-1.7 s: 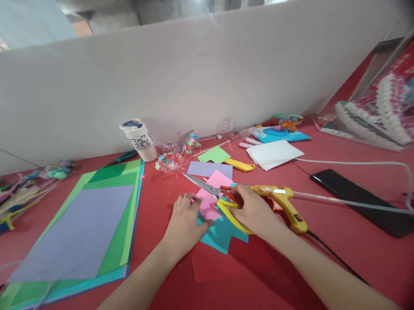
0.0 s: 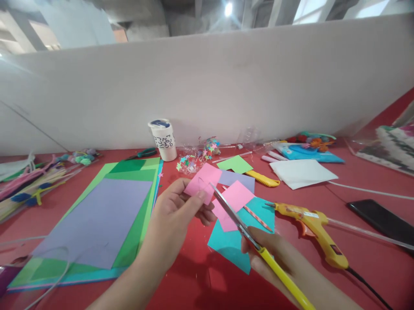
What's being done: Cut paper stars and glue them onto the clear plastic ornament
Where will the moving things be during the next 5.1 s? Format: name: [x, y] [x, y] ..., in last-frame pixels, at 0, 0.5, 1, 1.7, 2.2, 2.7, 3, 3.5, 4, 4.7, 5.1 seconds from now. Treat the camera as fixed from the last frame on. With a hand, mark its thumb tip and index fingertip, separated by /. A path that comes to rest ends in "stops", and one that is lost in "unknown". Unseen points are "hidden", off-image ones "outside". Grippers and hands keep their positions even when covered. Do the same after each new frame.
scissors with yellow and red handles: [255, 245] [257, 251] [257, 252] [256, 252] [255, 251] [255, 252] [254, 251] [254, 250] [252, 249] [246, 243] [245, 241]
small pink paper with a drawn star: [204, 183] [205, 190] [205, 192] [204, 192] [203, 191] [201, 192] [201, 192] [201, 193] [204, 197] [203, 183] [206, 171]
left hand: [206, 191]/[206, 199] [215, 198]/[213, 205] [216, 198]/[215, 205] [216, 199]/[215, 204] [214, 198]/[215, 206] [214, 199]/[212, 206] [214, 199]/[212, 206] [214, 198]/[212, 207] [216, 199]/[216, 207] [215, 197]/[213, 204] [214, 195]/[213, 203]
right hand: [242, 256]/[257, 263] [236, 266]/[255, 271] [237, 261]/[257, 271] [239, 262]/[258, 269] [245, 258]/[251, 274] [239, 258]/[255, 274] [241, 258]/[262, 271] [251, 258]/[259, 270] [237, 256]/[248, 266] [231, 253]/[251, 263] unknown

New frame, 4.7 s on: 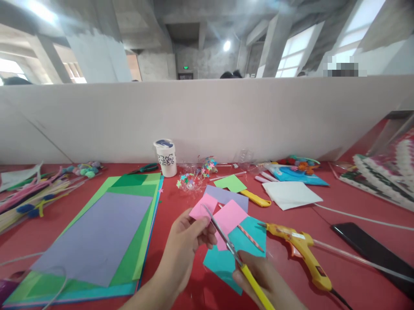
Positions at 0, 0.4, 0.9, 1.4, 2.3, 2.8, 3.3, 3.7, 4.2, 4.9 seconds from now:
scissors with yellow and red handles: [238, 260] [238, 258] [238, 257] [236, 252] [243, 263] [244, 263] [244, 262] [248, 270] [246, 268] [245, 268]
small pink paper with a drawn star: [204, 208] [204, 208] [205, 205] [191, 193] [206, 207] [204, 205] [204, 203] [203, 203] [202, 205] [203, 206]
left hand: [212, 216]/[210, 222] [211, 214]/[210, 221] [211, 217]/[209, 220] [187, 200]/[181, 206] [202, 214]/[203, 220] [200, 213]/[199, 221] [204, 210]/[204, 216] [202, 213]/[203, 219] [200, 214]/[201, 220] [203, 216]/[200, 224]

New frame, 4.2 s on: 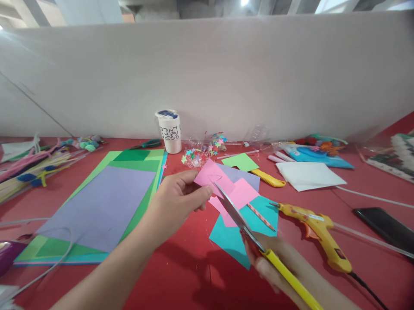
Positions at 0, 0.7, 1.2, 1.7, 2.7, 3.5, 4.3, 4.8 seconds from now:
scissors with yellow and red handles: [260, 247] [258, 247] [261, 250] [260, 249] [261, 249] [257, 242] [285, 224] [342, 208]
small pink paper with a drawn star: [213, 178] [215, 180] [215, 180] [214, 179] [217, 184] [203, 172] [257, 244] [303, 211]
left hand: [211, 188]/[212, 195] [214, 190]/[211, 200] [213, 191]/[213, 199] [212, 191]/[214, 197] [215, 195]/[215, 202] [206, 183]/[203, 190] [247, 250]/[250, 255] [252, 259]/[242, 260]
right hand: [240, 257]/[257, 266] [249, 260]/[257, 269] [255, 258]/[265, 270] [254, 256]/[263, 274] [245, 256]/[254, 272] [241, 249]/[256, 262] [253, 232]/[277, 260] [292, 209]/[308, 234]

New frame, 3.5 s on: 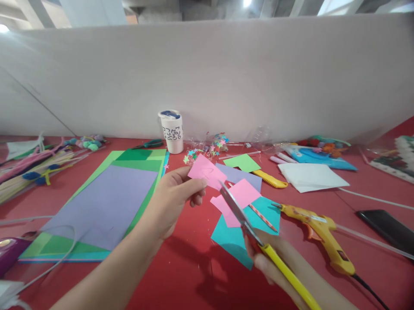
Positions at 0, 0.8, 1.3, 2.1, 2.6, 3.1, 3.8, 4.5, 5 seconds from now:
scissors with yellow and red handles: [260, 242] [288, 225] [346, 209] [282, 223] [290, 222] [267, 252] [271, 254] [277, 257] [274, 256]
small pink paper with a drawn star: [207, 172] [260, 244] [307, 212] [253, 227] [242, 228] [235, 200] [237, 204] stops
tiny pink triangular paper scrap: hidden hidden [245, 263] [236, 260] [235, 256] stops
left hand: [210, 183]/[206, 190] [250, 250]/[253, 255] [255, 259]/[245, 259] [253, 242]/[249, 239] [249, 229]/[244, 232] [235, 197]/[234, 214] [239, 201]/[239, 219] [239, 203]/[236, 220] [239, 202]/[236, 222]
right hand: [244, 249]/[259, 263] [256, 232]/[280, 260] [295, 210]/[311, 235] [261, 239]/[284, 262] [273, 232]/[282, 251] [247, 245]/[244, 251] [244, 254]/[245, 266] [262, 273]/[256, 272] [240, 253]/[231, 244]

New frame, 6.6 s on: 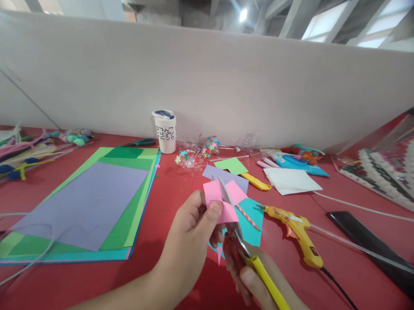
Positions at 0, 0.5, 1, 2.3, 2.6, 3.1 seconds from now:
small pink paper with a drawn star: [219, 202] [220, 202] [222, 202] [205, 191] stops
left hand: [219, 200]/[222, 216] [220, 200]/[222, 216] [221, 198]/[221, 215] [213, 193]/[213, 205] stops
right hand: [242, 267]/[230, 276] [237, 262]/[232, 274] [245, 265]/[226, 250] [223, 244]/[219, 248] [235, 263]/[227, 249] [234, 262]/[228, 254]

